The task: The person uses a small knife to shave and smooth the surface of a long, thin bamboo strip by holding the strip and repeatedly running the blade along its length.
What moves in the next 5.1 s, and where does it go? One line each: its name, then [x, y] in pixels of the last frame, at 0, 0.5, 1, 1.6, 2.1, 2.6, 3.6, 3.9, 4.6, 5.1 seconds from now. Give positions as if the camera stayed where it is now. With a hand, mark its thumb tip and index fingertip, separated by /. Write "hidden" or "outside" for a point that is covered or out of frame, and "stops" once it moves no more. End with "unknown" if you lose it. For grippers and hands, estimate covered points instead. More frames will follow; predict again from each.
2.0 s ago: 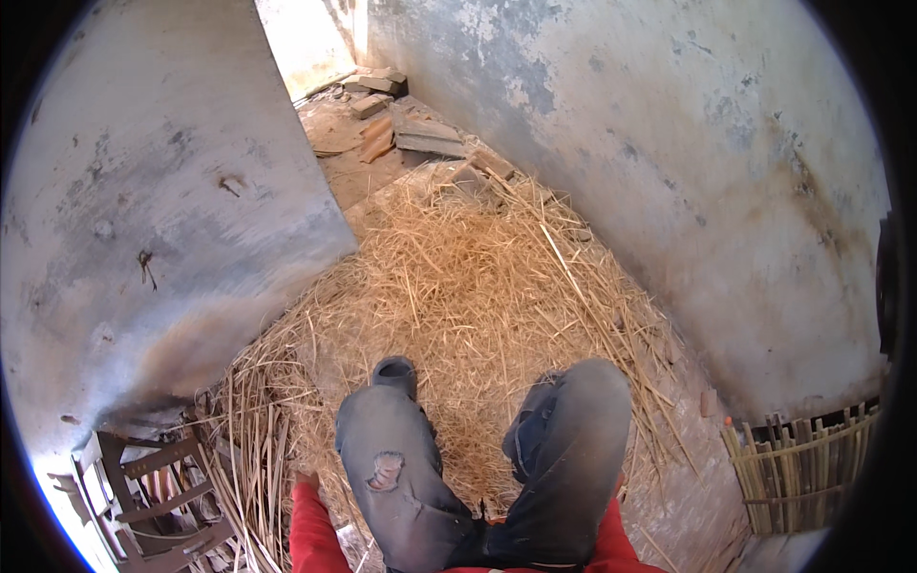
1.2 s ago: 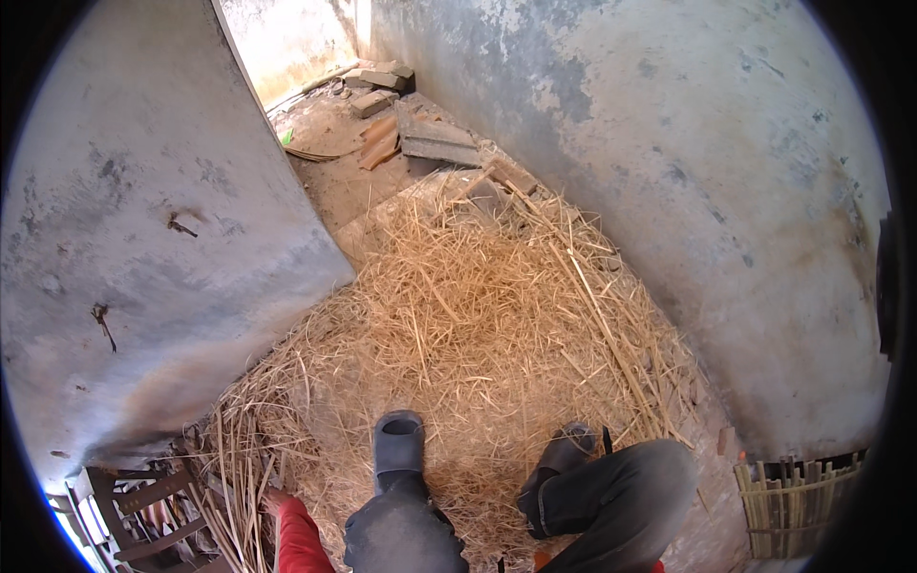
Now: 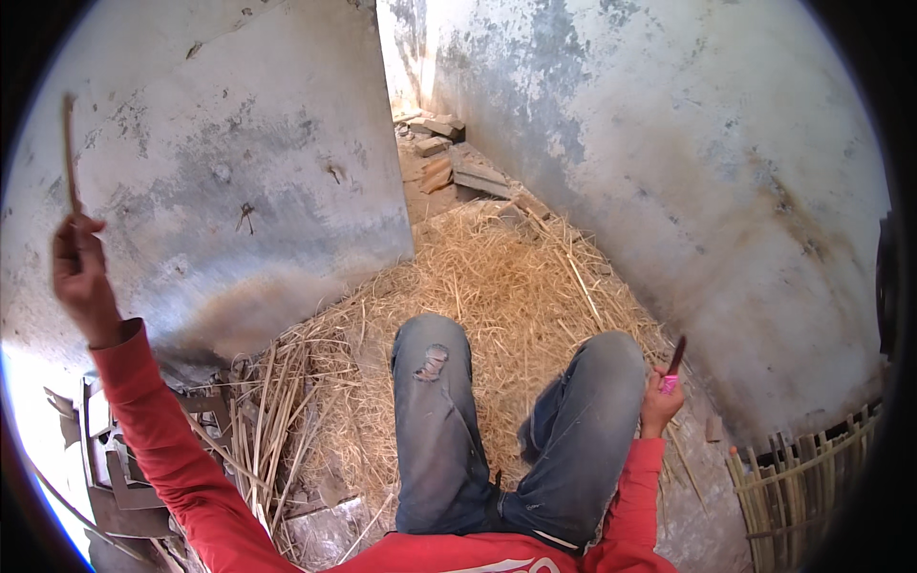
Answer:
long thin bamboo strip: [72, 179] [223, 300] [494, 416] [527, 372] [499, 366] [493, 377] [479, 384] [482, 386] [450, 411] [452, 399]
small knife with pink handle: [673, 368] [693, 405] [663, 376] [617, 332] [546, 374] [479, 397] [484, 412] [492, 390] [522, 351] [497, 367]
right hand: [662, 376]/[661, 371] [669, 406]/[662, 404] [620, 369]/[631, 392] [577, 342]/[590, 358] [537, 367]/[541, 379] [478, 403]/[496, 411] [478, 417]/[500, 422] [485, 395]/[502, 406] [529, 357]/[536, 370] [511, 364]/[514, 383]

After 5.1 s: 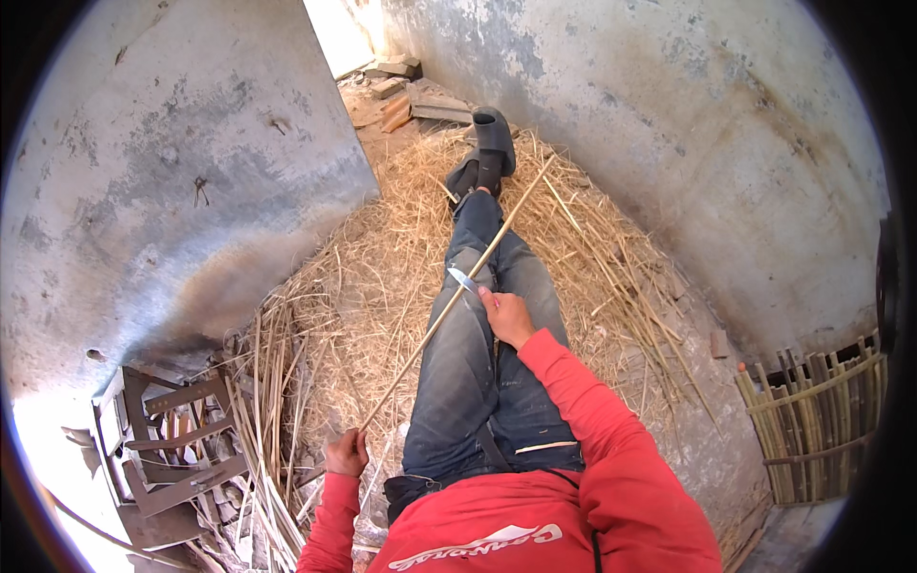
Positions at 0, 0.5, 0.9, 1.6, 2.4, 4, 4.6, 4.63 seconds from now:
long thin bamboo strip: [433, 329] [446, 316] [457, 310] [472, 309] stops
small knife with pink handle: [473, 288] [463, 294] [450, 315] [524, 251] [462, 311] [462, 306] [503, 268] [517, 250]
left hand: [362, 434]/[360, 437] [382, 402]/[379, 406] [406, 376]/[403, 380] [404, 381]/[401, 377] [404, 385]/[400, 371] [377, 398]/[371, 394] stops
right hand: [486, 283]/[494, 303] [477, 292]/[487, 311] [466, 307]/[479, 323] [526, 256]/[528, 280] [479, 308]/[488, 324] [477, 301]/[486, 314] [514, 270]/[522, 288] [523, 259]/[528, 279]

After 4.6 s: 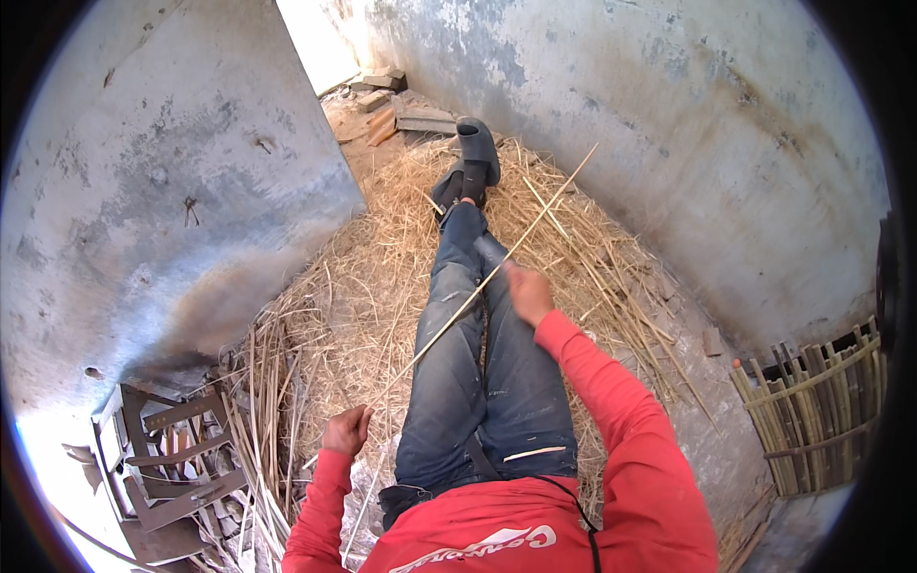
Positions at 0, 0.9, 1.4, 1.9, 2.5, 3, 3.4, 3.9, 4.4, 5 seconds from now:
long thin bamboo strip: [454, 317] [459, 310] [459, 309] [459, 310] [467, 308] [466, 306] [470, 302] [462, 303] [462, 309] [470, 300]
small knife with pink handle: [500, 259] [516, 260] [522, 261] [522, 268] [512, 256] [506, 250] [526, 245] [475, 289] [463, 296] [527, 251]
left hand: [370, 413]/[367, 410] [364, 414]/[362, 413] [364, 412]/[361, 411] [363, 410]/[358, 411] [374, 401]/[369, 401] [375, 399]/[370, 397] [382, 398]/[377, 392] [382, 398]/[378, 390] [375, 401]/[371, 391] [389, 396]/[386, 389]
right hand: [505, 268]/[512, 287] [531, 258]/[533, 281] [532, 261]/[535, 284] [526, 271]/[530, 296] [522, 253]/[526, 275] [509, 256]/[509, 276] [522, 253]/[521, 274] [483, 286]/[487, 303] [479, 290]/[488, 305] [519, 261]/[519, 283]

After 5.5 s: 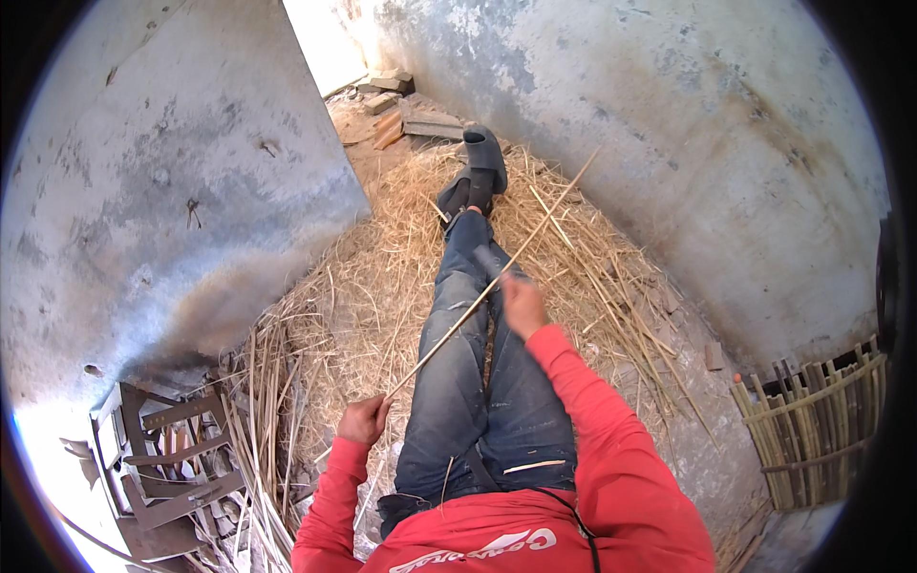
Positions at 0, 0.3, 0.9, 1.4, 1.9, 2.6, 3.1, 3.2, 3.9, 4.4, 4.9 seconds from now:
long thin bamboo strip: [466, 315] [473, 313] [453, 316] [455, 319] [461, 317] [466, 311] [471, 307] [463, 308] [461, 305] [465, 299] [448, 255]
small knife with pink handle: [497, 272] [526, 257] [446, 318] [467, 307] [515, 265] [495, 281] [508, 265] [452, 315] [453, 310] [496, 272] [490, 264]
left hand: [386, 403]/[383, 403] [383, 402]/[379, 405] [383, 401]/[383, 408] [382, 403]/[382, 410] [385, 402]/[381, 402] [387, 405]/[384, 398] [389, 403]/[386, 394] [387, 403]/[385, 394] [386, 402]/[383, 394] [399, 397]/[397, 392] [427, 348]/[438, 344]
right hand: [496, 284]/[498, 300] [512, 267]/[512, 285] [464, 314]/[471, 325] [478, 302]/[486, 320] [512, 270]/[515, 292] [497, 291]/[502, 310] [504, 278]/[503, 290] [478, 305]/[479, 313] [472, 300]/[474, 312] [487, 288]/[490, 307] [461, 279]/[468, 285]

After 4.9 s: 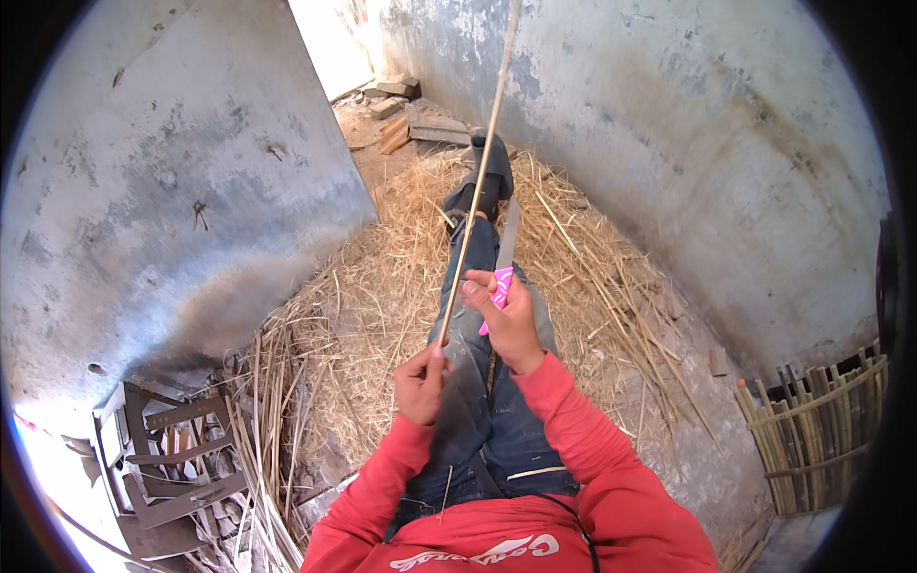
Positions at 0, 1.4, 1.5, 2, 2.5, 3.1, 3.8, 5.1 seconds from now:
long thin bamboo strip: [461, 258] [450, 321] [445, 343] [447, 368] [440, 365] [438, 370] [434, 374] [441, 380]
small knife with pink handle: [504, 268] [512, 325] [466, 366] [494, 324] [459, 356] [515, 293] [460, 358] [530, 291]
left hand: [439, 351]/[450, 347] [418, 373]/[418, 369] [427, 377]/[425, 378] [433, 389]/[430, 396] [422, 393]/[431, 394] [404, 414]/[414, 419] [399, 424]/[402, 423] [412, 421]/[415, 421]
right hand: [475, 282]/[482, 289] [503, 339]/[507, 334] [473, 370]/[484, 368] [482, 332]/[490, 341] [465, 356]/[480, 360] [502, 308]/[515, 320] [467, 352]/[489, 352] [511, 300]/[521, 313]

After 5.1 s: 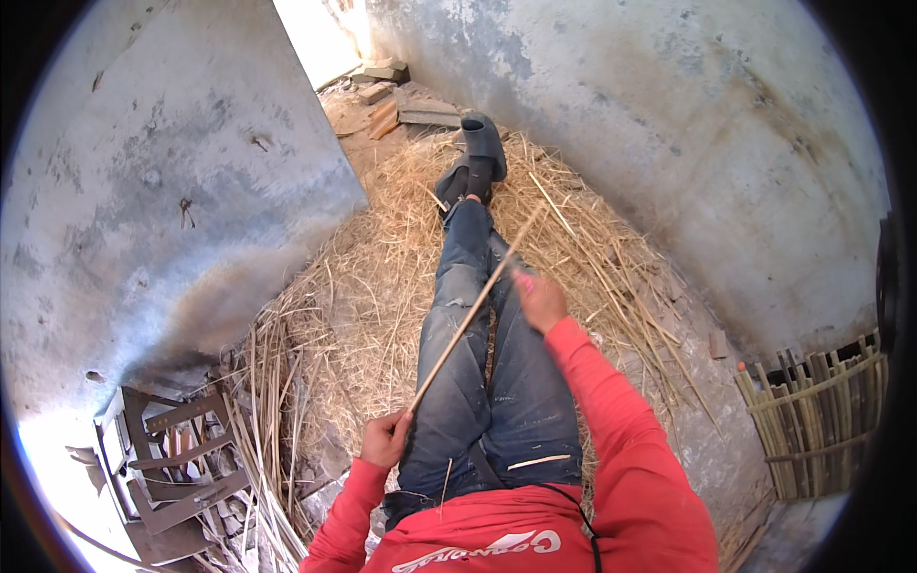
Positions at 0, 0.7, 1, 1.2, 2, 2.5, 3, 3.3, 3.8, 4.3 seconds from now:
long thin bamboo strip: [434, 371] [436, 370] [425, 373] [411, 371] [428, 356] [408, 395] [362, 460] [388, 432] [441, 364] [433, 364]
small knife with pink handle: [520, 276] [521, 254] [480, 298] [591, 194] [440, 359] [447, 343] [485, 299] [488, 275] [554, 243] [551, 261]
left hand: [407, 414]/[410, 413] [402, 427]/[410, 430] [383, 432]/[391, 432] [366, 446]/[375, 448] [416, 378]/[426, 396] [380, 439]/[389, 456] [316, 525]/[327, 530] [339, 501]/[352, 508] [371, 438]/[373, 436] [332, 448]/[323, 447]
right hand: [501, 286]/[512, 300] [508, 248]/[521, 270] [486, 290]/[504, 289] [589, 196]/[593, 219] [443, 366]/[467, 366] [445, 350]/[470, 355] [481, 308]/[501, 314] [478, 287]/[496, 298] [526, 259]/[539, 270] [553, 259]/[556, 276]

